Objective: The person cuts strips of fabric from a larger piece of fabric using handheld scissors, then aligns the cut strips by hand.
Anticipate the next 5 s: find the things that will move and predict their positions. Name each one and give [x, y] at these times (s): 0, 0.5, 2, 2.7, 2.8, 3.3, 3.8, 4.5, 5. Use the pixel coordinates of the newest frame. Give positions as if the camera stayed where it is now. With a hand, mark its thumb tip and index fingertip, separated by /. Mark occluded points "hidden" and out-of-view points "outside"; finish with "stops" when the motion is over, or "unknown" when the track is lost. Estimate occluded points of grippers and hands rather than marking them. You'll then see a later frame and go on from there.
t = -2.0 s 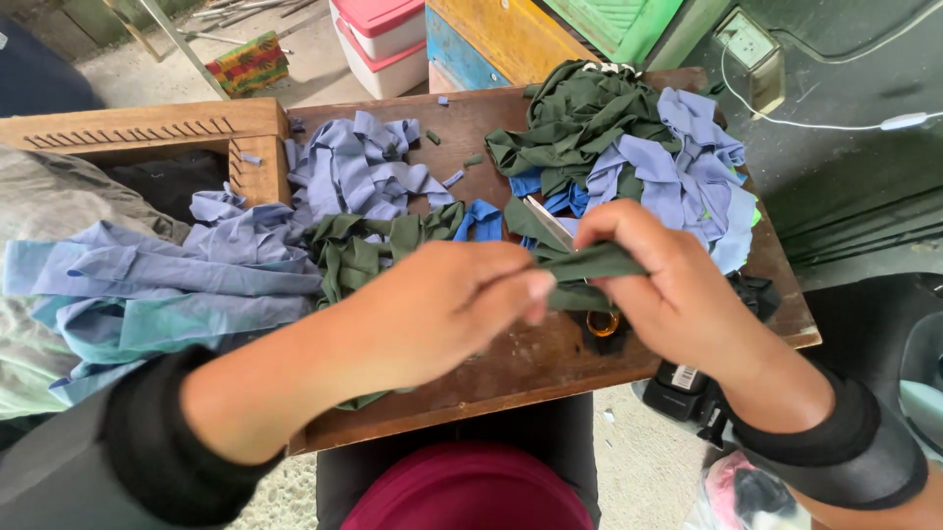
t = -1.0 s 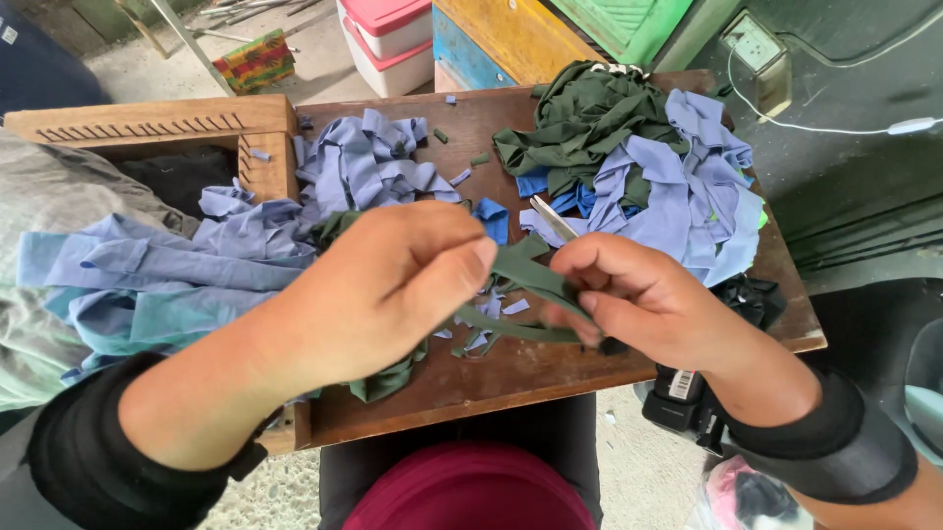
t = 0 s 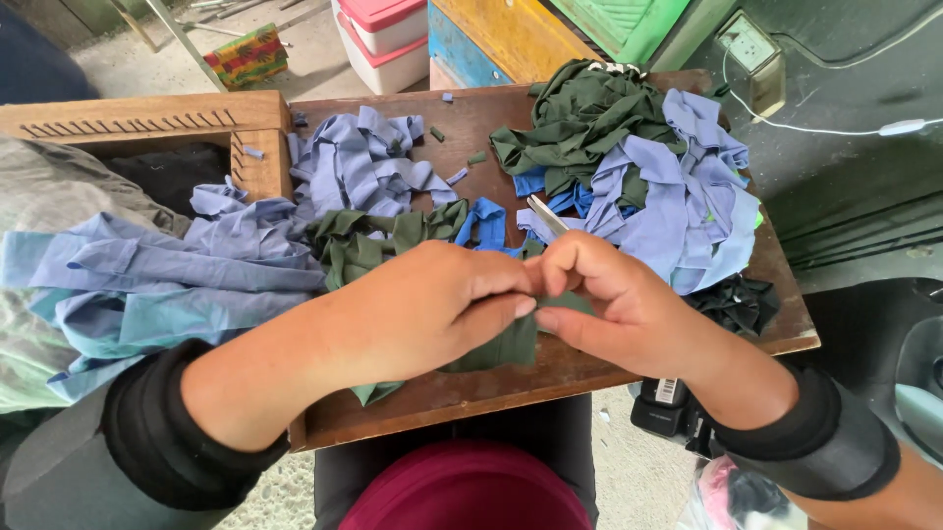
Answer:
dark green fabric strip: [508, 336] [537, 306] [540, 313] [567, 349] [578, 349] [560, 335] [524, 305] [524, 312] [548, 313]
left hand: [521, 317]/[519, 310] [506, 313]/[512, 281] [468, 286]/[480, 275] [554, 336]/[547, 286] [565, 358]/[561, 313] [555, 295]/[539, 305] [497, 266]/[451, 290] [564, 296]/[522, 256] [537, 314]/[527, 323]
right hand: [544, 322]/[560, 296] [564, 303]/[549, 274] [583, 308]/[568, 306] [568, 296]/[576, 278] [568, 299]/[573, 275] [569, 294]/[546, 278] [592, 306]/[565, 295] [566, 256]/[544, 238] [585, 298]/[575, 268]

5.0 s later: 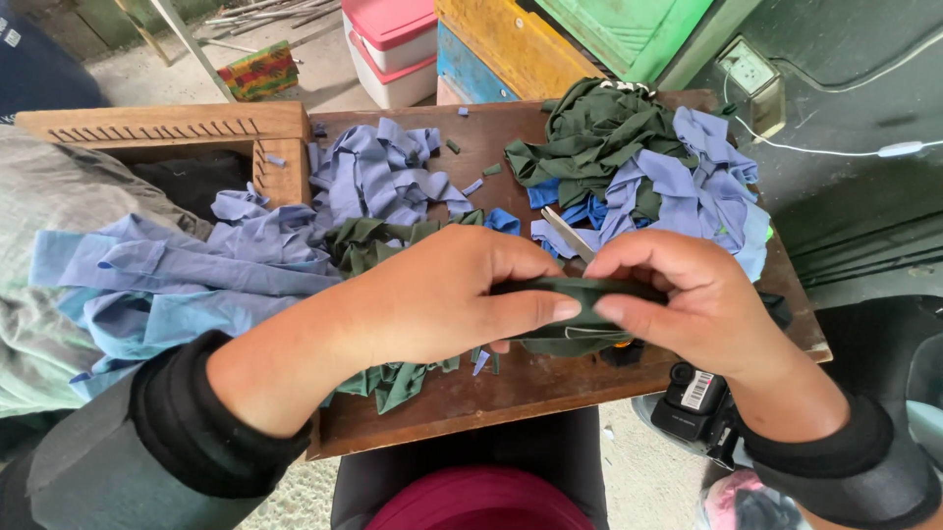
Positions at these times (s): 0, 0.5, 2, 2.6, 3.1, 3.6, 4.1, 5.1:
dark green fabric strip: [575, 317] [562, 298] [539, 293] [551, 314] [524, 333] [527, 297] [584, 318] [538, 284]
left hand: [569, 315]/[555, 325] [555, 261]/[524, 290] [502, 269]/[483, 291] [575, 296]/[541, 287] [550, 301]/[535, 311] [487, 292]/[483, 320] [585, 289]/[565, 282] [487, 287]/[474, 274]
right hand: [608, 303]/[599, 274] [613, 270]/[594, 257] [597, 278]/[586, 261] [587, 267]/[569, 246] [583, 311]/[563, 297] [617, 266]/[603, 263] [618, 292]/[609, 263] [633, 266]/[614, 261]

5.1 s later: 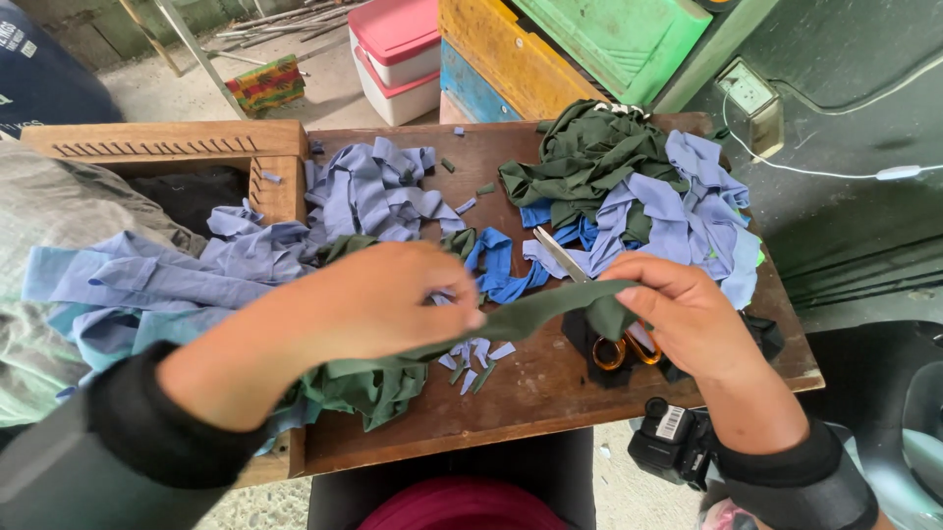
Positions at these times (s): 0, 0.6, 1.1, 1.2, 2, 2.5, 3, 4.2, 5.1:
dark green fabric strip: [528, 312] [552, 301] [567, 291] [570, 288] [557, 309] [550, 345] [567, 307] [592, 251] [474, 216]
orange-handled scissors: [592, 293] [592, 293] [592, 293] [592, 293] [592, 293] [592, 293] [592, 293] [592, 293] [594, 319]
left hand: [473, 317]/[462, 303] [527, 282]/[533, 283] [489, 283]/[518, 291] [493, 292]/[521, 290] [514, 319]/[519, 305] [553, 323]/[563, 322] [571, 318]/[569, 318] [579, 294]/[616, 242] [480, 253]/[470, 172]
right hand: [624, 294]/[605, 288] [625, 281]/[612, 268] [651, 266]/[661, 245] [662, 274]/[662, 266] [627, 294]/[627, 282] [598, 289]/[605, 281] [617, 270]/[605, 266] [624, 243]/[623, 210] [618, 353]/[611, 329]

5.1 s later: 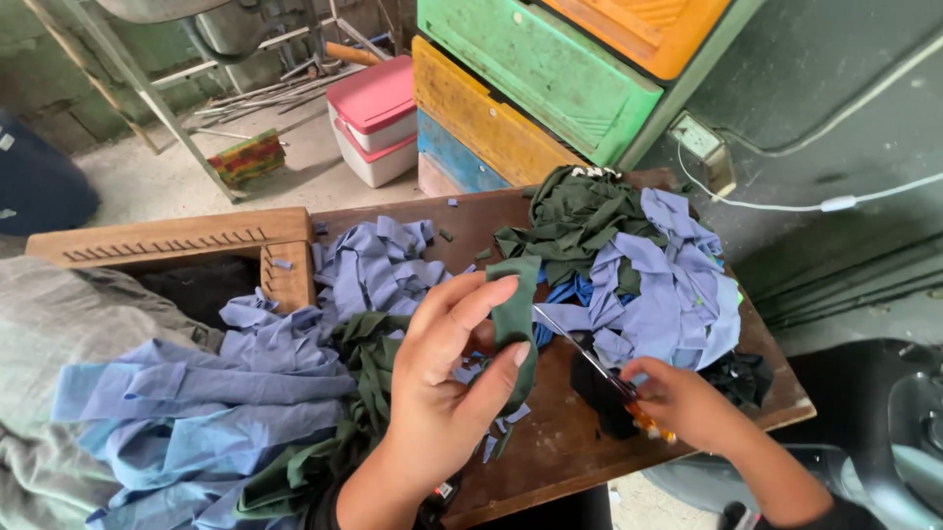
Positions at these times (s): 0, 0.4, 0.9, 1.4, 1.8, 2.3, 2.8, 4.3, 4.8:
dark green fabric strip: [516, 321] [527, 337] [514, 346] [536, 371] [523, 374] [529, 363] [533, 358] [544, 365] [544, 369]
orange-handled scissors: [607, 375] [619, 406] [612, 421] [615, 393] [626, 404] [619, 418] [619, 415] [618, 423] [618, 425]
left hand: [521, 352]/[511, 285] [530, 371]/[519, 311] [514, 378]/[500, 319] [542, 395]/[513, 361] [525, 388]/[524, 346] [544, 381]/[532, 330] [549, 383]/[532, 322] [562, 397]/[547, 322] [561, 401]/[539, 321]
right hand: [637, 409]/[626, 384] [680, 447]/[618, 392] [653, 488]/[621, 405] [656, 475]/[628, 389] [663, 478]/[630, 392] [656, 486]/[619, 401] [660, 487]/[621, 401] [655, 483]/[623, 417] [656, 489]/[623, 413]

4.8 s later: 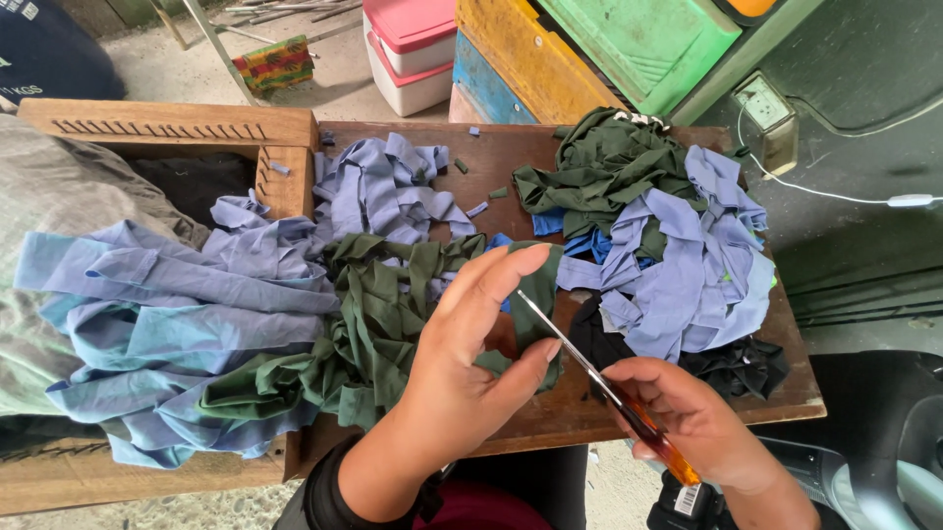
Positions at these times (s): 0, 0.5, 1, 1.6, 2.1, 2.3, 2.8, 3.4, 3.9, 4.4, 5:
dark green fabric strip: [535, 309] [541, 315] [533, 308] [542, 306] [530, 311] [533, 300] [527, 304] [531, 289] [532, 304] [537, 299] [531, 303]
orange-handled scissors: [604, 386] [606, 390] [600, 382] [590, 371] [589, 373] [589, 375] [584, 372] [586, 369] [577, 367] stops
left hand: [548, 347]/[539, 255] [553, 357]/[542, 254] [545, 345]/[498, 226] [539, 324]/[529, 327] [532, 326]/[517, 332] [533, 322]/[524, 320] [527, 320]/[525, 318] [521, 312]/[513, 303] [516, 309]/[508, 317] [528, 311]/[521, 312] [523, 314]/[518, 317]
right hand: [630, 454]/[611, 375] [638, 459]/[614, 384] [632, 432]/[607, 374] [603, 450]/[600, 363] [607, 447]/[603, 369] [607, 448]/[601, 372] [600, 441]/[597, 370] [600, 441]/[598, 367] [588, 444]/[587, 366] stops

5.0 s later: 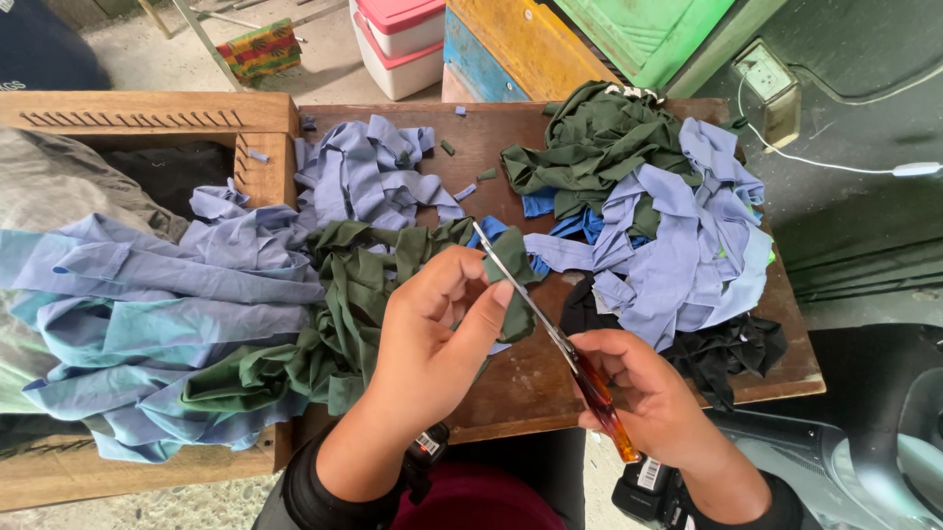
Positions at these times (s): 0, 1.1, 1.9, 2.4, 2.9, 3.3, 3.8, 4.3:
dark green fabric strip: [511, 283] [496, 302] [502, 326] [510, 321] [488, 308] [493, 266] [522, 248] [469, 294]
orange-handled scissors: [567, 349] [570, 373] [570, 364] [571, 353] [609, 286] [571, 314] [538, 331] [518, 335]
left hand: [504, 294]/[499, 297] [493, 309]/[505, 221] [508, 317]/[533, 246] [516, 310]/[540, 279] [500, 284]/[509, 274] [516, 302]/[522, 195] [498, 249]/[536, 213] [486, 202]/[492, 174]
right hand: [580, 428]/[578, 344] [599, 444]/[583, 373] [615, 450]/[580, 363] [614, 439]/[580, 357] [620, 368]/[614, 298] [595, 354]/[592, 319] [555, 350]/[548, 312] [518, 298]/[520, 295]

